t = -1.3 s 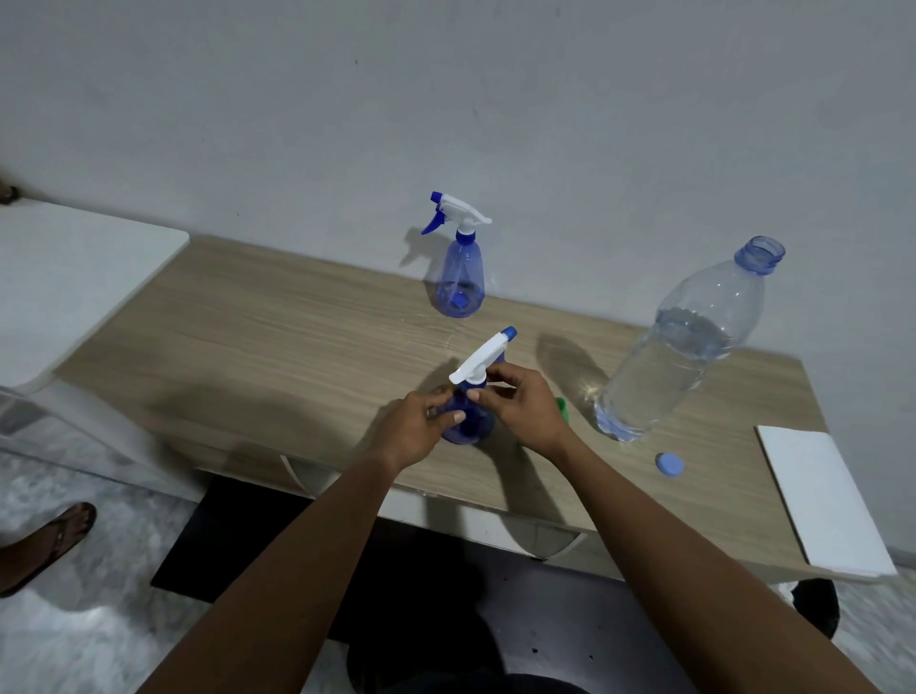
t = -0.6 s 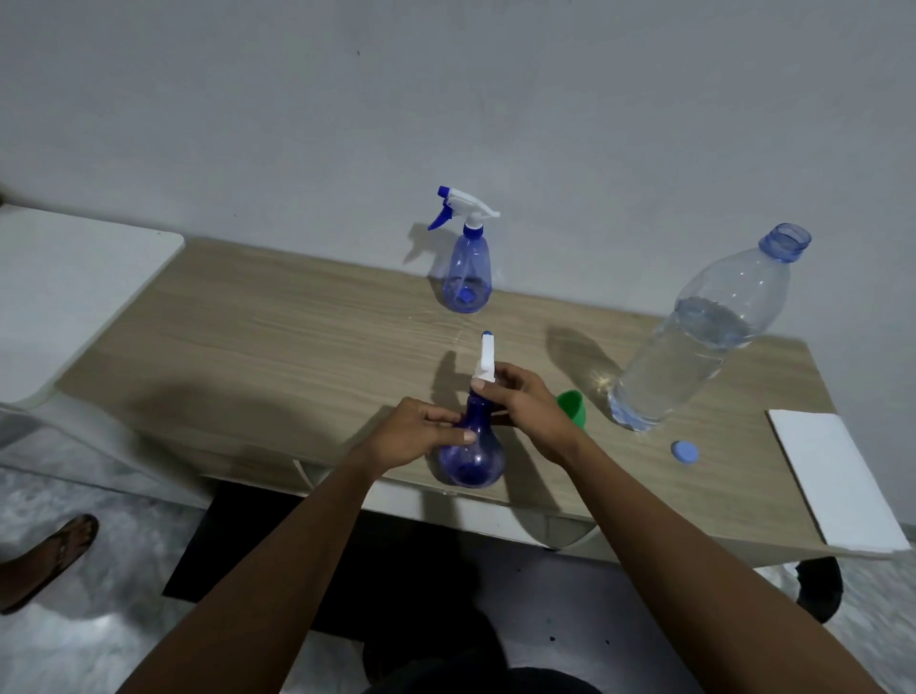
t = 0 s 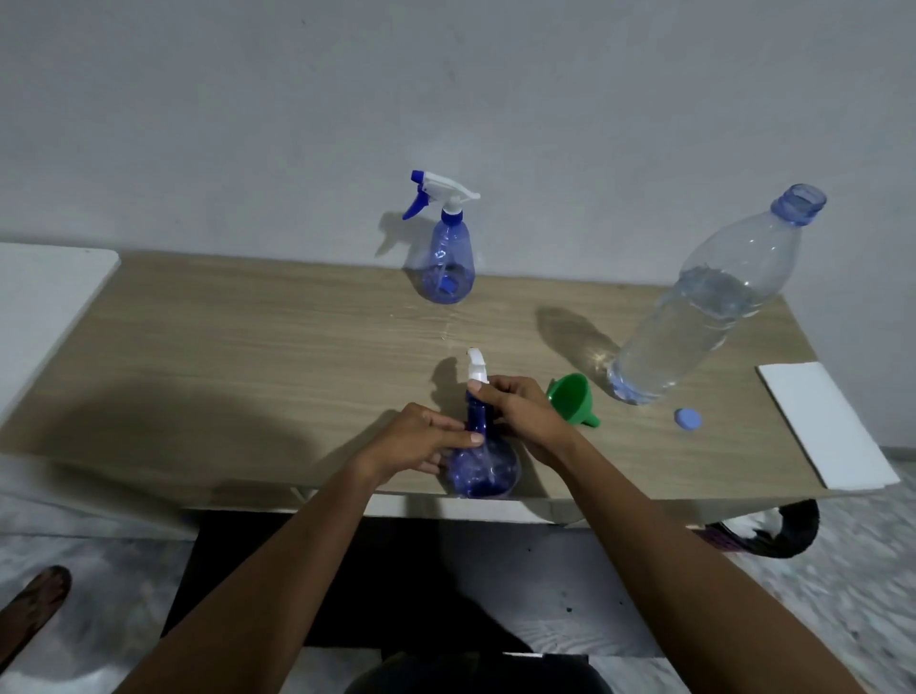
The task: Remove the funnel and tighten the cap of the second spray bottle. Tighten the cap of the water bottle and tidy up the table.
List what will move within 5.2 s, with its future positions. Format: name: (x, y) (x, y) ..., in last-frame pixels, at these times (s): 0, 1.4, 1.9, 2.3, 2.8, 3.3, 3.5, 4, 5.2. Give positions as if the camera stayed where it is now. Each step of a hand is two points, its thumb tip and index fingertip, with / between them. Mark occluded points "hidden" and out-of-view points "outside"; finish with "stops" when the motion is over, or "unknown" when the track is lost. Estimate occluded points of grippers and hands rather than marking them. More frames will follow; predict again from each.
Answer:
round blue spray bottle: (481, 441) (517, 292) (512, 271) (517, 260) (528, 267) stops
large clear water bottle: (708, 303) (708, 303) (708, 303) (708, 303) (708, 303) (708, 303) (708, 303) (717, 320) (718, 318)
blue water bottle cap: (688, 418) (688, 418) (688, 418) (688, 418) (691, 417) (695, 417) (770, 316) (803, 196) (801, 202)
left hand: (482, 439)/(476, 431) (498, 334)/(499, 298) (505, 300)/(500, 277) (501, 303)/(497, 281) (671, 359)/(625, 289) (746, 347)/(704, 291) (771, 331)/(691, 252) (788, 276)/(748, 209) (783, 277)/(742, 208)
right hand: (467, 384)/(467, 400) (519, 277)/(517, 260) (511, 278)/(517, 252) (515, 274)/(539, 246) (670, 400)/(665, 397) (696, 421)/(687, 411) (771, 323)/(768, 309) (825, 195)/(799, 169) (818, 214)/(778, 184)

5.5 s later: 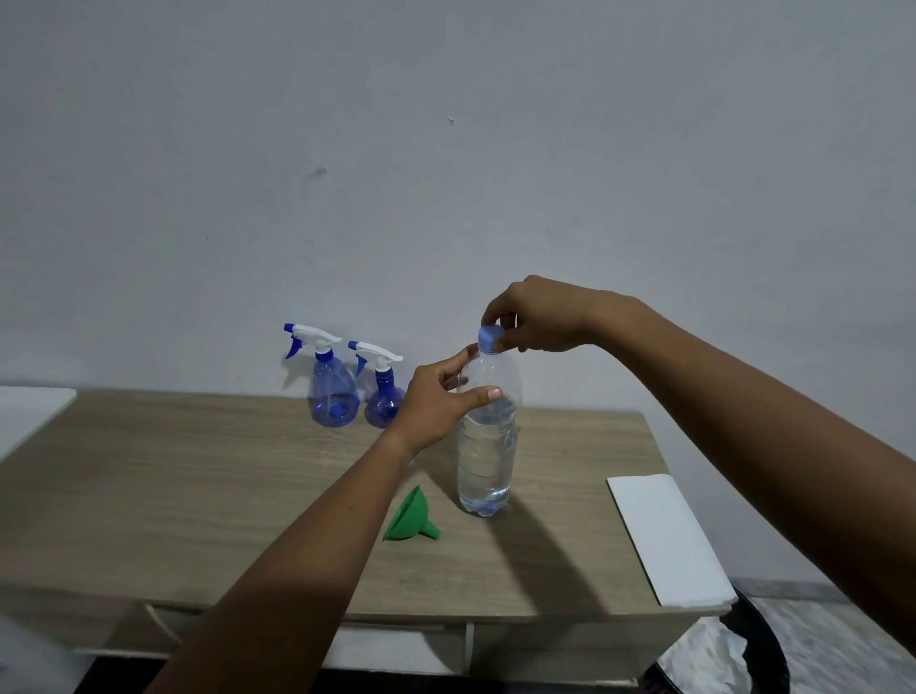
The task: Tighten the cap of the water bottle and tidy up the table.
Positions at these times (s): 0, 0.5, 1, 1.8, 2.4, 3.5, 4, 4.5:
large clear water bottle: (488, 426) (490, 427) (491, 428) (488, 428) (490, 428) (489, 412) stops
green funnel: (412, 518) (412, 518) (412, 518) (412, 518) (412, 518) (416, 506) (417, 520) (415, 455)
left hand: (498, 390)/(477, 342) (497, 390)/(479, 342) (498, 389)/(480, 343) (497, 390)/(477, 342) (499, 391)/(479, 341) (427, 535)/(426, 471) (403, 522)/(428, 497) (430, 460)/(409, 446)
right hand: (489, 341)/(488, 336) (498, 340)/(484, 335) (498, 341)/(476, 332) (486, 343)/(491, 339) (495, 351)/(485, 338) (466, 462)/(499, 405) (463, 473)/(503, 424) (467, 459)/(498, 416)

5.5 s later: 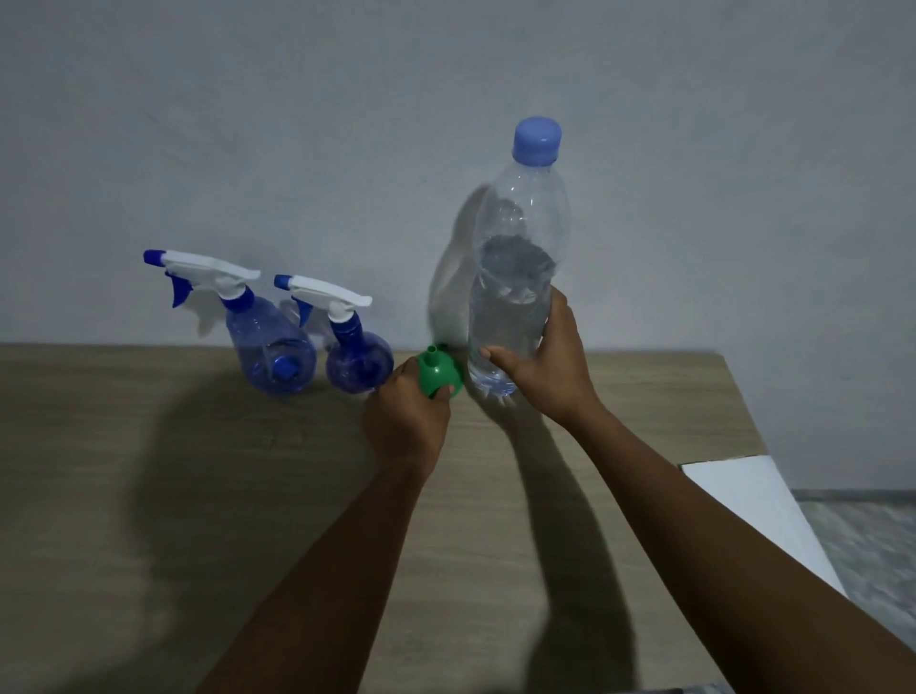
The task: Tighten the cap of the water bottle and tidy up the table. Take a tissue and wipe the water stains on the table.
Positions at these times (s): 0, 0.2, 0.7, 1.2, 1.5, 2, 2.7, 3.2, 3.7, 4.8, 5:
white tissue sheet: (766, 512) (766, 512) (766, 512) (766, 512) (766, 512) (756, 547) (755, 545) (779, 550) (778, 553) outside (888, 472)
left hand: (451, 383)/(427, 369) (452, 386)/(425, 369) (553, 527)/(531, 483) (787, 642)/(759, 566) (783, 648)/(756, 566) (757, 634)/(748, 562) (780, 650)/(755, 568) (796, 670)/(789, 579) (784, 663)/(782, 572) (806, 684)/(772, 574) (797, 663)/(765, 557)
right hand: (480, 349)/(526, 288) (482, 357)/(526, 298) (638, 506)/(658, 469) (844, 650)/(854, 617) (859, 641)/(870, 618) (861, 632)/outside (862, 627)/(861, 629) (889, 631)/(904, 628) (897, 620)/(898, 626) outside outside

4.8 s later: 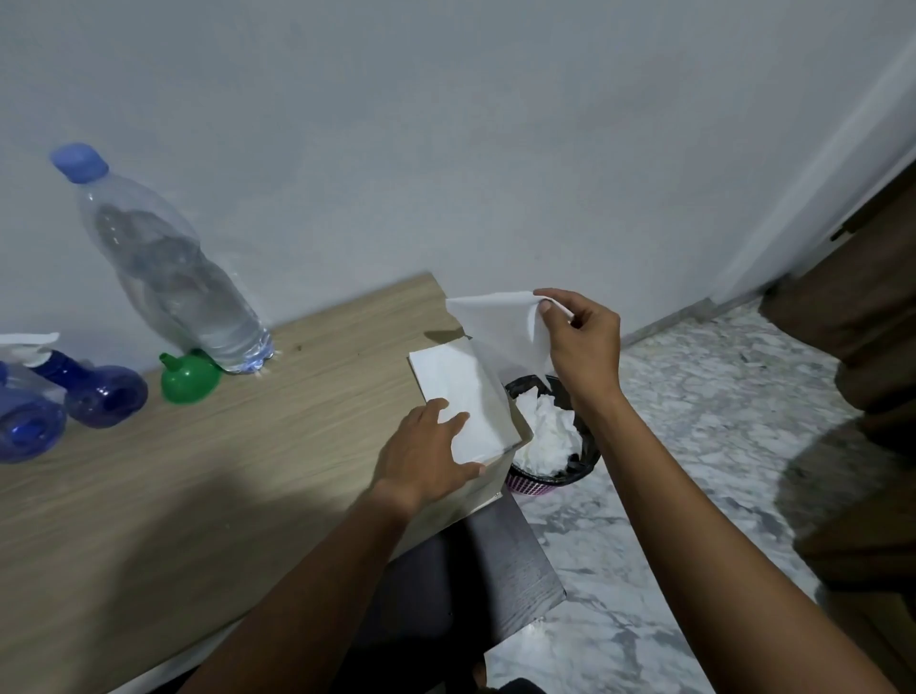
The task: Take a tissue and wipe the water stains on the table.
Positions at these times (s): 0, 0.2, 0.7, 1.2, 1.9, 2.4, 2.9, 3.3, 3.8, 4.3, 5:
white tissue sheet: (504, 326) (454, 309) (153, 402) outside (21, 495) (70, 521) (82, 587) (84, 596) (144, 575) (199, 509) (210, 545)
left hand: (484, 461)/(463, 406) (464, 450)/(445, 396) (102, 559)/(80, 529) outside outside outside outside/(15, 612) (71, 687)/(26, 612) (94, 680)/(54, 609) (172, 624)/(136, 547) (190, 609)/(158, 534)
right hand: (549, 306)/(533, 296) (493, 293)/(475, 285) (152, 437)/(130, 435) outside/(0, 554) (3, 537)/(23, 495) (66, 518)/(61, 518) (102, 633)/(100, 604) (84, 581)/(67, 595) (125, 626)/(136, 580) (190, 531)/(190, 528) (224, 545)/(221, 545)

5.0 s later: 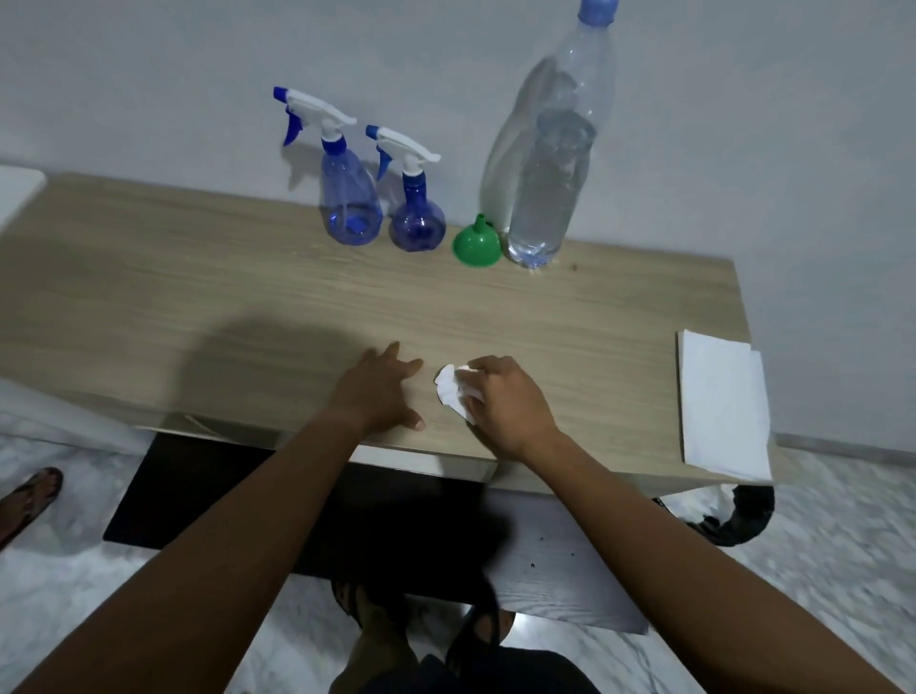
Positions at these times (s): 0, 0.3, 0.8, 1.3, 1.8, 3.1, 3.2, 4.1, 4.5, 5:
white tissue sheet: (455, 388) (507, 357) (594, 262) (539, 310) (400, 285) (293, 364) (308, 382) (440, 394) (555, 365) (868, 403)
left hand: (421, 425)/(417, 354) (464, 412)/(465, 336) (499, 398)/(502, 321) (503, 399)/(505, 322) (334, 376)/(320, 325) (274, 407)/(276, 337) (278, 410)/(279, 341) (396, 427)/(394, 372) (464, 416)/(455, 372) (771, 410)/(727, 341)
right hand: (470, 395)/(463, 393) (526, 371)/(518, 369) (610, 272)/(607, 283) (554, 323)/(554, 324) (406, 290)/(414, 301) (306, 381)/(301, 377) (323, 394)/(313, 393) (452, 420)/(448, 414) (564, 390)/(549, 385) (866, 419)/(835, 428)

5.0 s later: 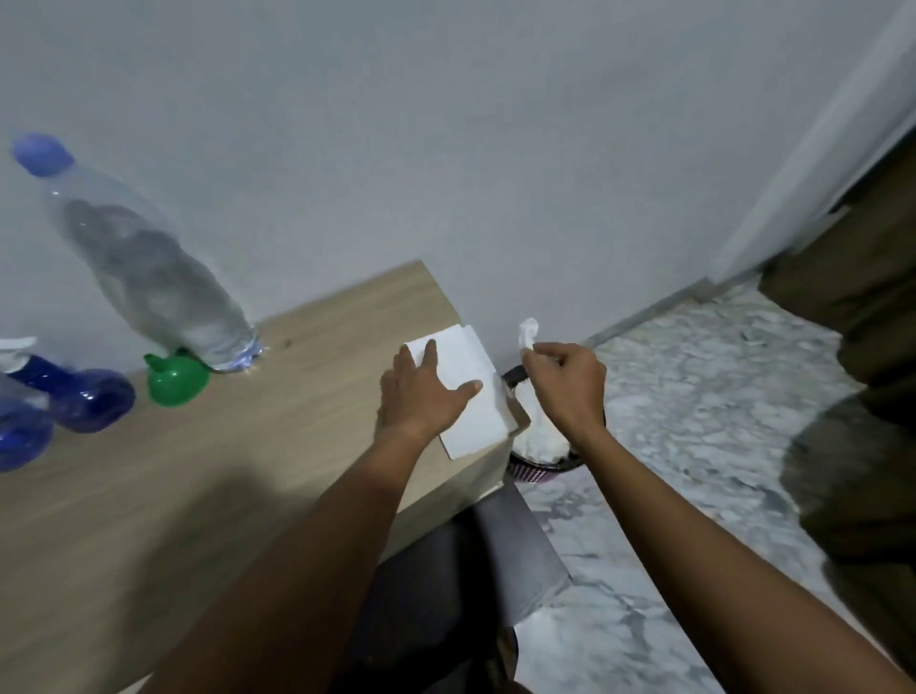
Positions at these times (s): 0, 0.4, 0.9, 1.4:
white tissue sheet: (528, 335) (554, 353) (555, 353) (540, 385)
left hand: (478, 380)/(427, 340) (507, 367)/(440, 337) stops
right hand: (530, 350)/(525, 365) (575, 367)/(561, 360) (574, 365)/(564, 359) (553, 406)/(556, 386)

